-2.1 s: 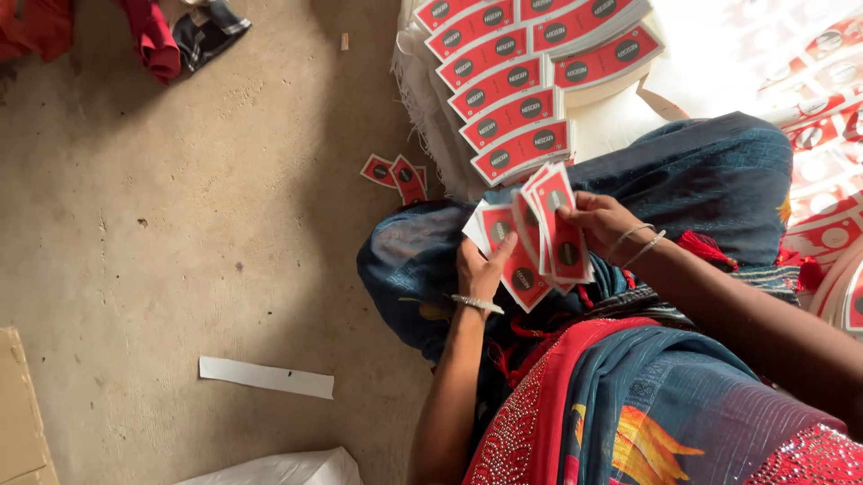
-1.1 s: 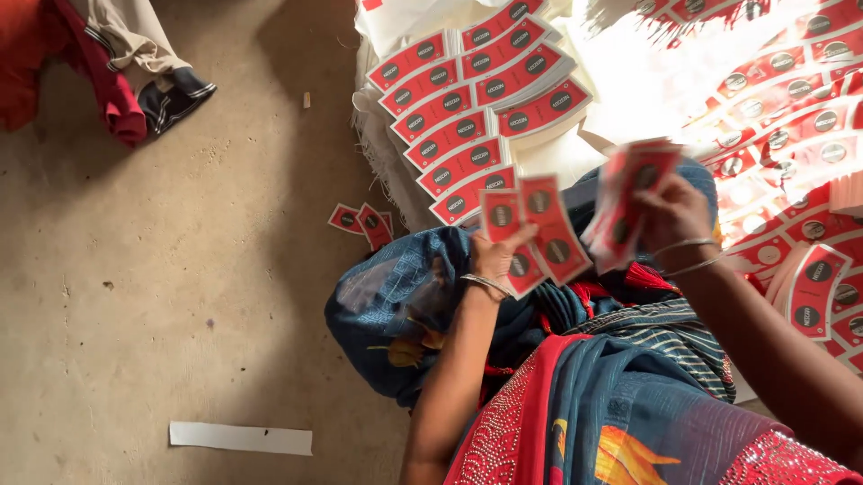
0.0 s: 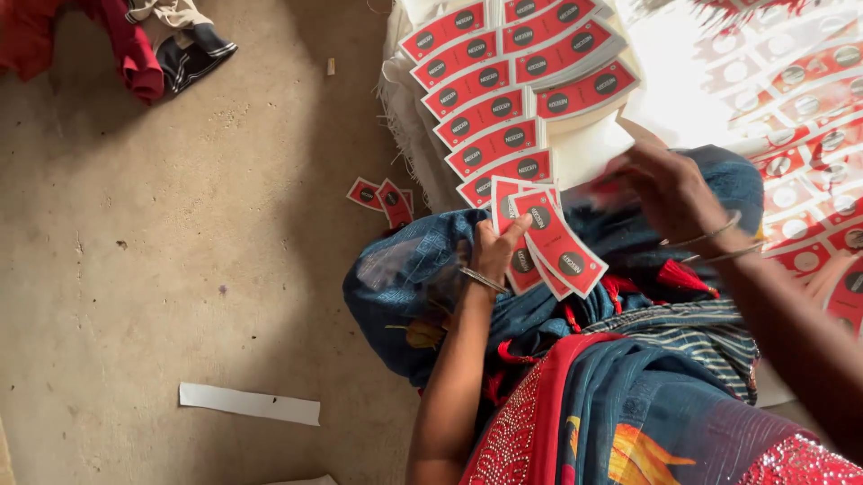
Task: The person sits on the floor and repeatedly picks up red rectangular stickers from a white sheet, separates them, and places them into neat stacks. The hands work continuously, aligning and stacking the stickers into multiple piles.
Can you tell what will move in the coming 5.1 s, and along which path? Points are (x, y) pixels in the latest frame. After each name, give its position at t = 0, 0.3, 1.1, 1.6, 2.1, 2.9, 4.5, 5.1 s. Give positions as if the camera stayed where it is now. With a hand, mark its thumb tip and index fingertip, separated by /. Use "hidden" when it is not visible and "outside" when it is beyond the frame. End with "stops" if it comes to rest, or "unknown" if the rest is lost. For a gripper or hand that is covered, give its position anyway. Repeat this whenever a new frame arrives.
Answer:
small fan of red stickers: (546, 242) (556, 266) (504, 249) (496, 208) (472, 170) (529, 139) hidden hidden
left hand: (527, 219)/(525, 218) (525, 248)/(550, 245) (505, 227)/(514, 218) (479, 178)/(506, 164) (486, 163)/(500, 168) (516, 120)/(542, 112) (441, 153)/(434, 147) (435, 215)/(440, 212)
right hand: (620, 204)/(601, 186) (545, 298)/(519, 300) (663, 124)/(670, 118) (525, 242)/(517, 211) (622, 81)/(635, 63) (639, 96)/(633, 82) unknown

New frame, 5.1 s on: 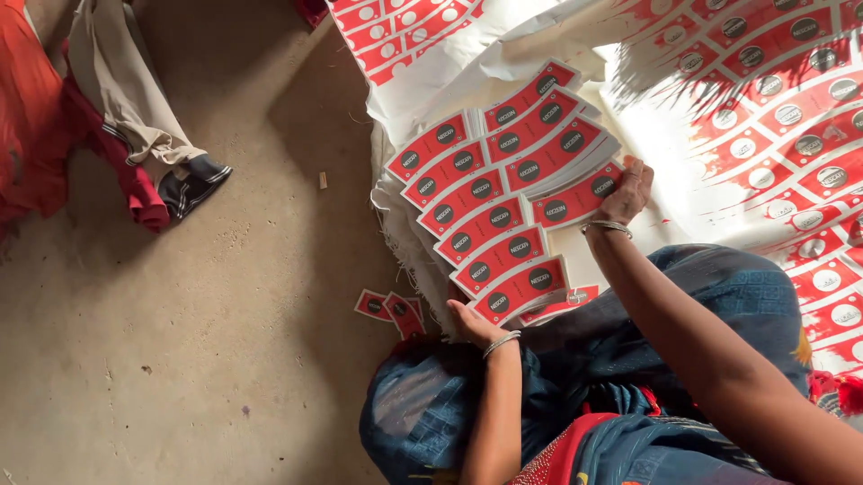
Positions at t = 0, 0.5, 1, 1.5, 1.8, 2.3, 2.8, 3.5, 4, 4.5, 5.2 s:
curved stack of red stickers: (530, 129) (530, 129) (530, 129) (530, 129) (530, 129) (530, 129) (530, 129) (560, 129) (546, 147) (584, 275) outside
single red sticker: hidden hidden hidden hidden hidden (587, 134) (653, 170) hidden hidden hidden hidden
left hand: (448, 299)/(454, 289) (474, 162)/(461, 136) (547, 115)/(516, 114) (579, 88)/(553, 108) (572, 87)/(546, 113) (541, 131)/(524, 121) (519, 132)/(509, 122) (489, 149)/(508, 130) (508, 150)/(523, 123) (588, 266)/(584, 243) (625, 416)/(615, 389)
right hand: (641, 158)/(625, 158) (590, 115)/(609, 100) (579, 141)/(605, 105) (577, 143)/(597, 120) (564, 143)/(578, 143) (582, 140)/(586, 127) (656, 170)/(660, 163) (585, 113)/(588, 97) (562, 116)/(559, 92) (610, 241)/(608, 211) (650, 468)/(620, 435)

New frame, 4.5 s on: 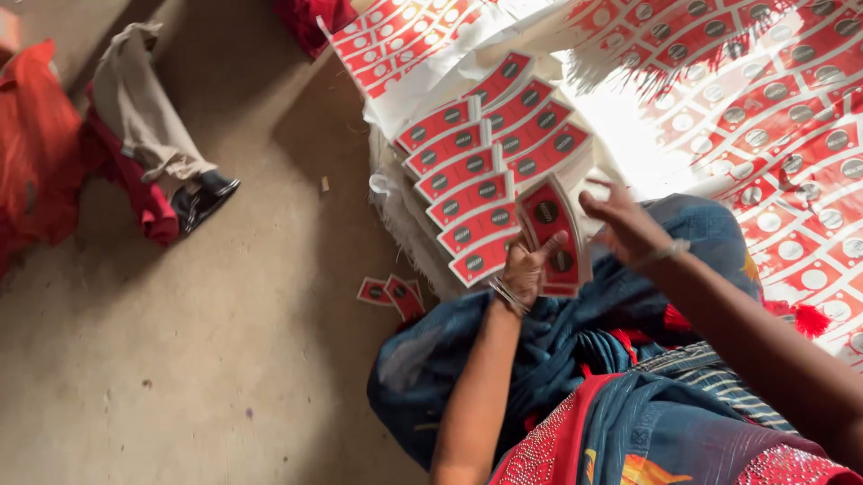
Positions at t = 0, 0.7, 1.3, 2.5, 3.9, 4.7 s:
curved stack of red stickers: (554, 234) (654, 425) (642, 139) stops
thick bundle of red stickers: (480, 226) (480, 226) (480, 226) (493, 187) (507, 235) (505, 235)
small stack of red stickers: hidden hidden hidden (427, 114) (582, 191) (585, 199)
left hand: (561, 238)/(557, 219) (598, 349)/(589, 331) (618, 363)/(582, 347) (462, 229)/(460, 224) (525, 177)/(526, 183) (530, 171)/(524, 181)
right hand: (575, 204)/(572, 183) (629, 405)/(600, 381) (633, 152)/(645, 138) (520, 191)/(525, 182) (566, 180)/(564, 167) (587, 172)/(588, 166)

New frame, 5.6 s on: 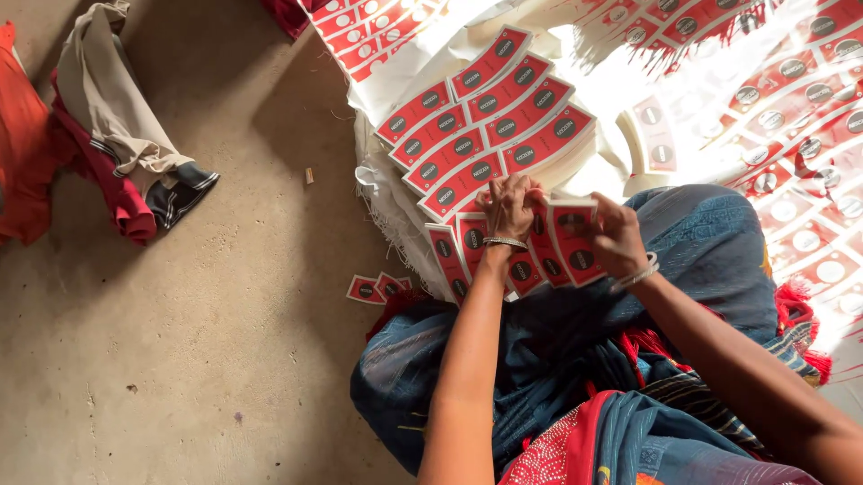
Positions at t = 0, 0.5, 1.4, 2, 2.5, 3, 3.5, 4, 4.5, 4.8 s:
thick bundle of red stickers: (520, 256) (520, 256) (520, 256) (506, 231) (498, 247) (548, 299) (547, 304) (563, 319) (579, 345) (601, 318)
small stack of red stickers: (577, 240) (586, 221) (625, 132) hidden hidden hidden hidden hidden hidden hidden
left hand: (539, 188)/(537, 194) (551, 199)/(547, 201) (542, 188)/(536, 185) (473, 175)/(442, 163) (452, 241)/(451, 235) (490, 279)/(488, 257) (509, 267)/(507, 251) (526, 266)/(529, 259) (510, 251)/(529, 242) (519, 246)/(527, 236)
right hand: (570, 230)/(570, 216) (574, 205)/(571, 191) (646, 166)/(641, 169) (542, 215)/(545, 208) (546, 212)/(538, 199) (598, 256)/(593, 244) (569, 266)/(561, 250) (563, 283)/(568, 241) (594, 315)/(591, 286) (605, 269)/(603, 225)

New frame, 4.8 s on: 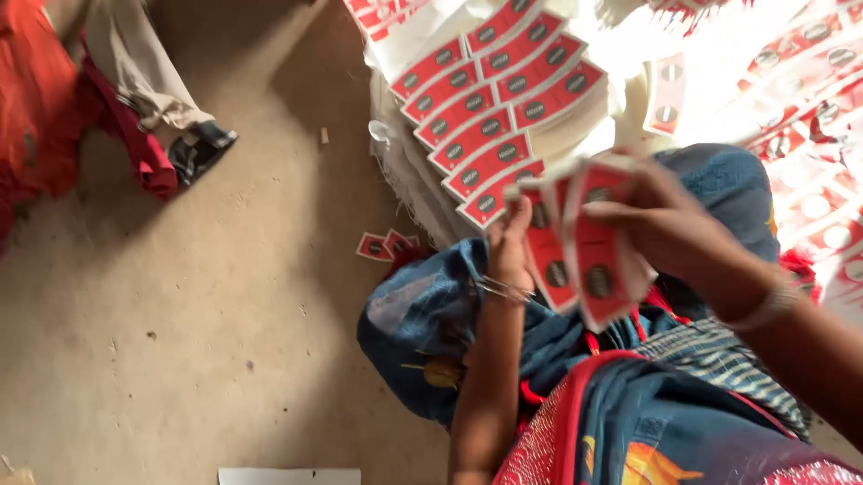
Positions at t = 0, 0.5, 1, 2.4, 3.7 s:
thick bundle of red stickers: (583, 245) (586, 251) (636, 150) (675, 78) (643, 122)
left hand: (519, 211)/(528, 204) (577, 236)/(551, 206) (607, 187)/(601, 149) (483, 184)/(445, 165) (482, 189)/(447, 170)
right hand: (594, 213)/(595, 175) (586, 227)/(602, 178) (659, 161)/(659, 138) (674, 92)/(679, 76) (633, 129)/(673, 109)

